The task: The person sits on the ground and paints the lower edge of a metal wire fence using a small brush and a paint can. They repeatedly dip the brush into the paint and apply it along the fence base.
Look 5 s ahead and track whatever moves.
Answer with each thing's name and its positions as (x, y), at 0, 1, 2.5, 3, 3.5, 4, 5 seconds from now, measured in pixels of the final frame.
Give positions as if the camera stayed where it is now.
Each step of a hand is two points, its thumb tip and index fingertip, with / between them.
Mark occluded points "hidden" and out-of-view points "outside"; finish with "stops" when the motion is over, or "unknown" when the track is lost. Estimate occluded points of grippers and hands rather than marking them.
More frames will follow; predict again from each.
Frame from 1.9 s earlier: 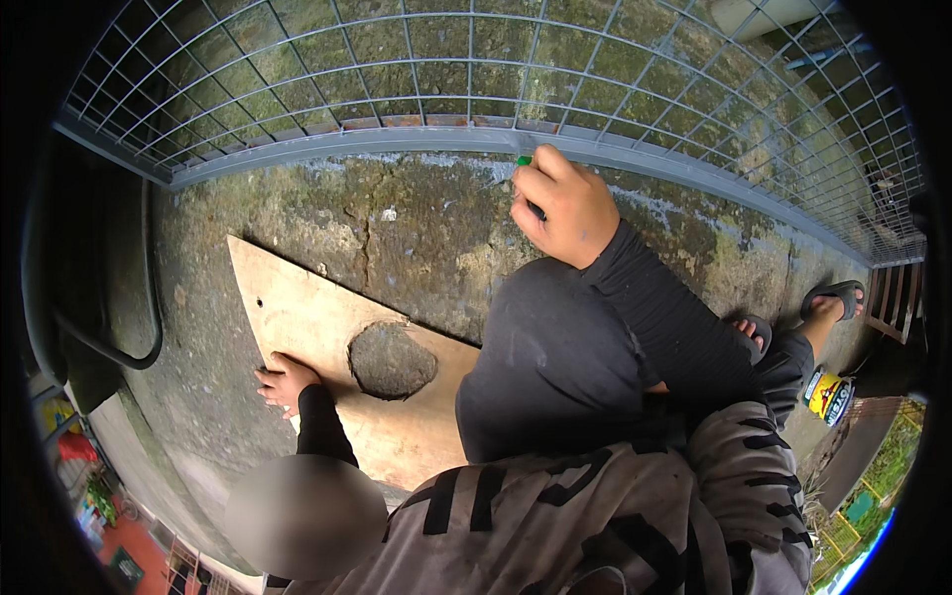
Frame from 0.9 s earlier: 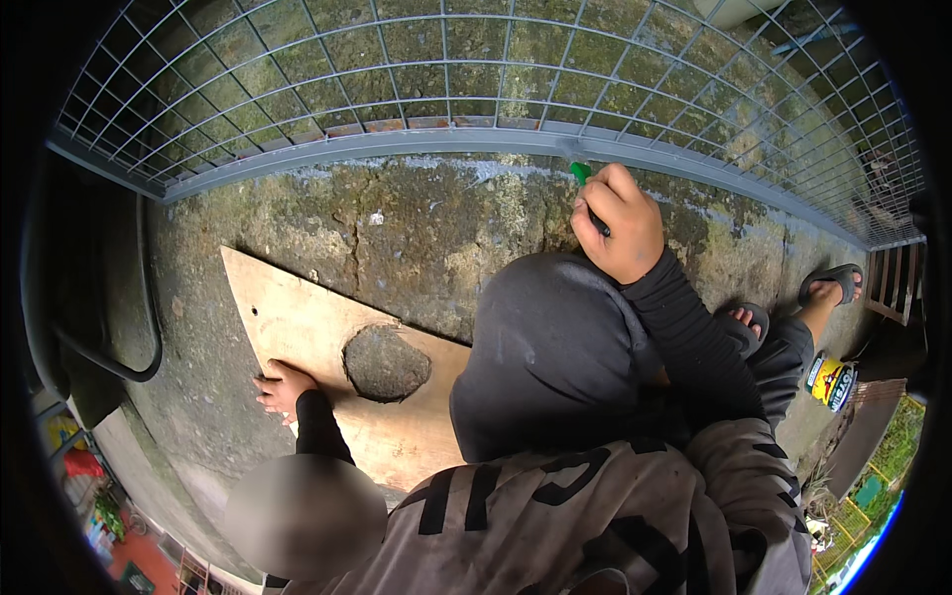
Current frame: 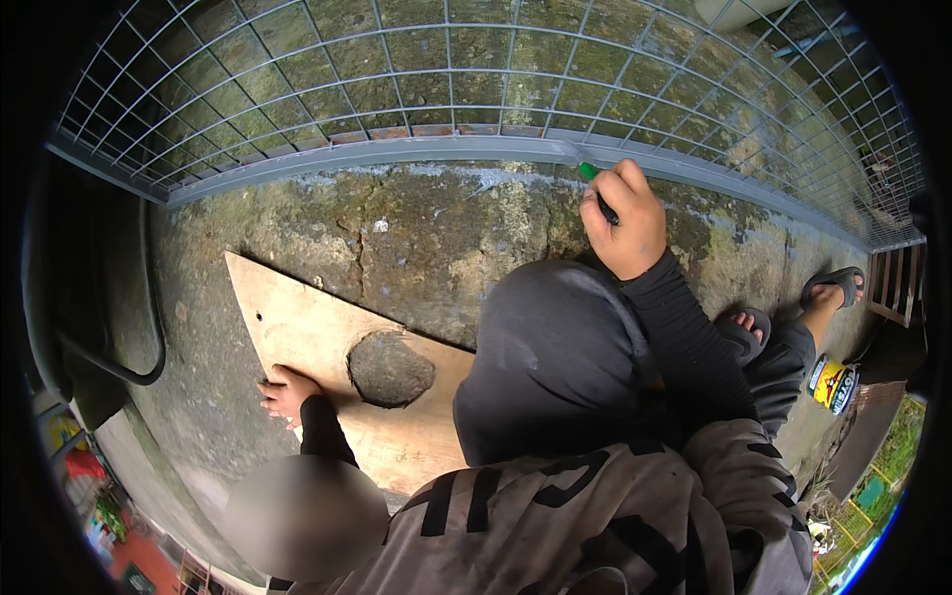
small paintbrush with green and black handle: (589, 173) (526, 124) (546, 130) (547, 139) (547, 149) (548, 146) (542, 195)
right hand: (584, 198)/(590, 195) (538, 123)/(546, 120) (560, 138)/(565, 134) (560, 156)/(563, 149) (560, 162)/(563, 156) (560, 169)/(562, 161) (546, 248)/(541, 236)

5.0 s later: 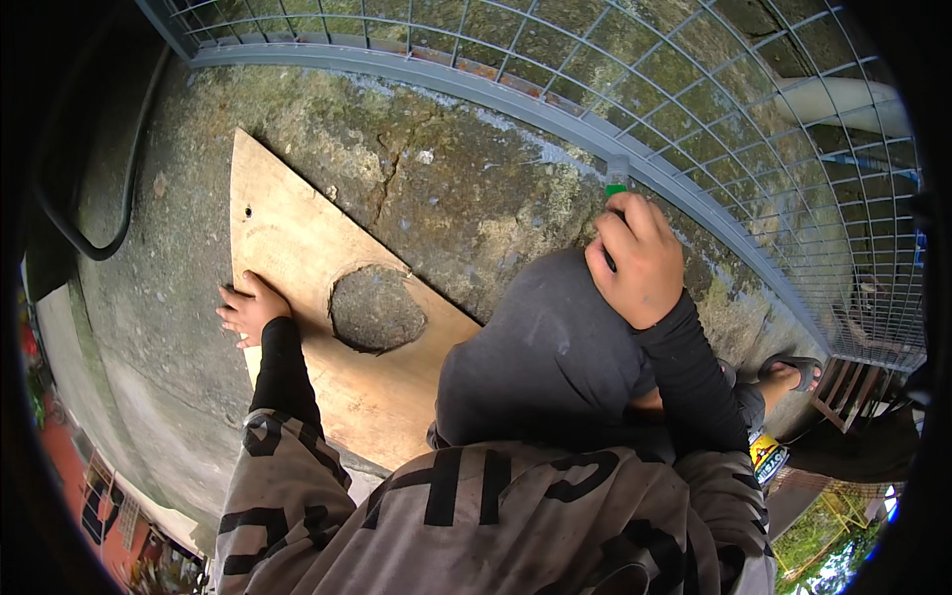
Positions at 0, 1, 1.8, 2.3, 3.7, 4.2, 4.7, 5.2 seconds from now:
small paintbrush with green and black handle: (616, 190) (604, 134) (603, 136) (627, 138) (584, 102) (593, 129) (578, 129) (578, 129)
right hand: (598, 240)/(603, 227) (552, 179)/(553, 162) (546, 177)/(545, 161) (641, 150)/(644, 142) (596, 114)/(599, 106) (609, 149)/(610, 138) (584, 155)/(588, 145) (585, 152)/(586, 142)

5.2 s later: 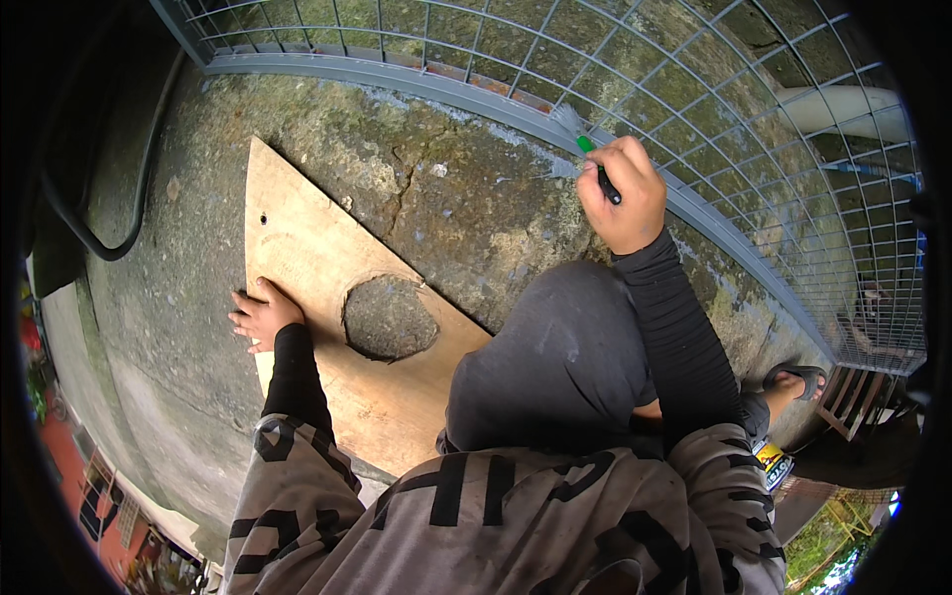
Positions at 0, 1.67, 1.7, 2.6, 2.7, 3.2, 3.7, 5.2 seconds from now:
small paintbrush with green and black handle: (586, 146) (601, 118) (601, 119) (596, 142) (596, 142) (598, 136) (597, 122) (585, 108)
right hand: (592, 168)/(594, 158) (614, 111)/(618, 108) (613, 113)/(617, 110) (611, 159)/(609, 146) (605, 159)/(604, 148) (610, 156)/(608, 146) (612, 128)/(611, 118) (591, 97)/(595, 90)

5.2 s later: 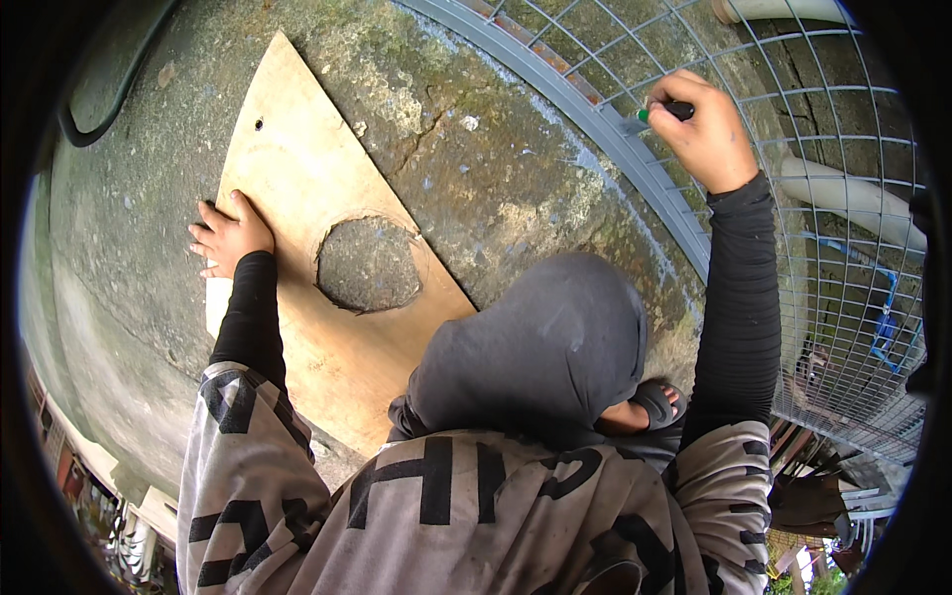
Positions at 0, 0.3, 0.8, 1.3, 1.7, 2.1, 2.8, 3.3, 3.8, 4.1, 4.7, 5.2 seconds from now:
small paintbrush with green and black handle: (646, 115) (650, 111) (689, 125) (673, 169) (644, 118) (618, 107) (571, 114) (561, 106) (560, 172) (566, 104) (573, 165) (570, 180)
right hand: (656, 108)/(660, 103) (662, 107)/(664, 102) (713, 129)/(712, 126) (697, 170)/(688, 163) (663, 128)/(664, 118) (628, 123)/(633, 115) (553, 142)/(563, 143) (537, 134)/(547, 132) (554, 156)/(567, 158) (539, 141)/(552, 141) (563, 151)/(577, 152) (564, 165)/(576, 163)

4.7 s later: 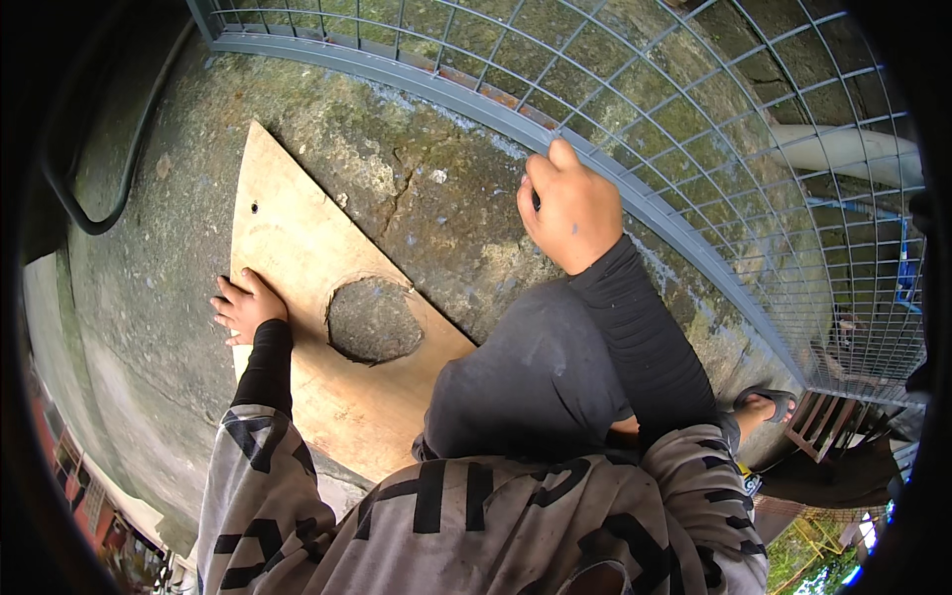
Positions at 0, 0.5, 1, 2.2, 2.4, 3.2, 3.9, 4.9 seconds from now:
small paintbrush with green and black handle: (535, 198) (536, 213) (541, 207) (528, 220) (542, 183) (462, 162) (462, 100) (464, 109)
right hand: (524, 186)/(536, 185) (528, 200)/(538, 195) (527, 187)/(540, 187) (521, 209)/(532, 206) (520, 227)/(525, 217) (450, 146)/(466, 150) (424, 154)/(433, 149) (431, 151)/(443, 149)

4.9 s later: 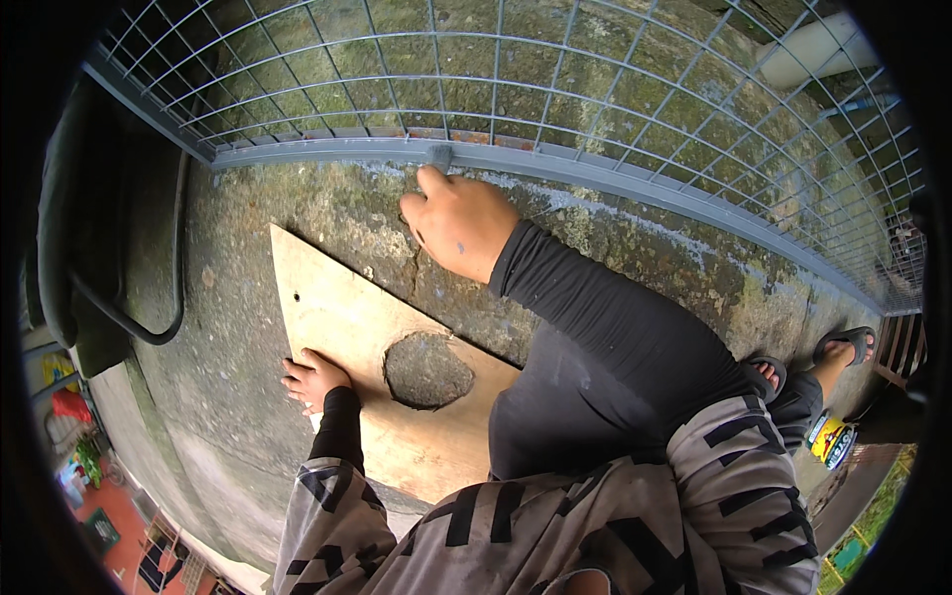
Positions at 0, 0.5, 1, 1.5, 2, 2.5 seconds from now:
small paintbrush with green and black handle: (437, 164) (460, 158) (472, 159) (437, 159) (473, 158) (495, 174)
right hand: (422, 212)/(432, 207) (441, 214)/(448, 207) (450, 216)/(459, 211) (424, 216)/(432, 209) (450, 213)/(462, 210) (488, 219)/(497, 216)

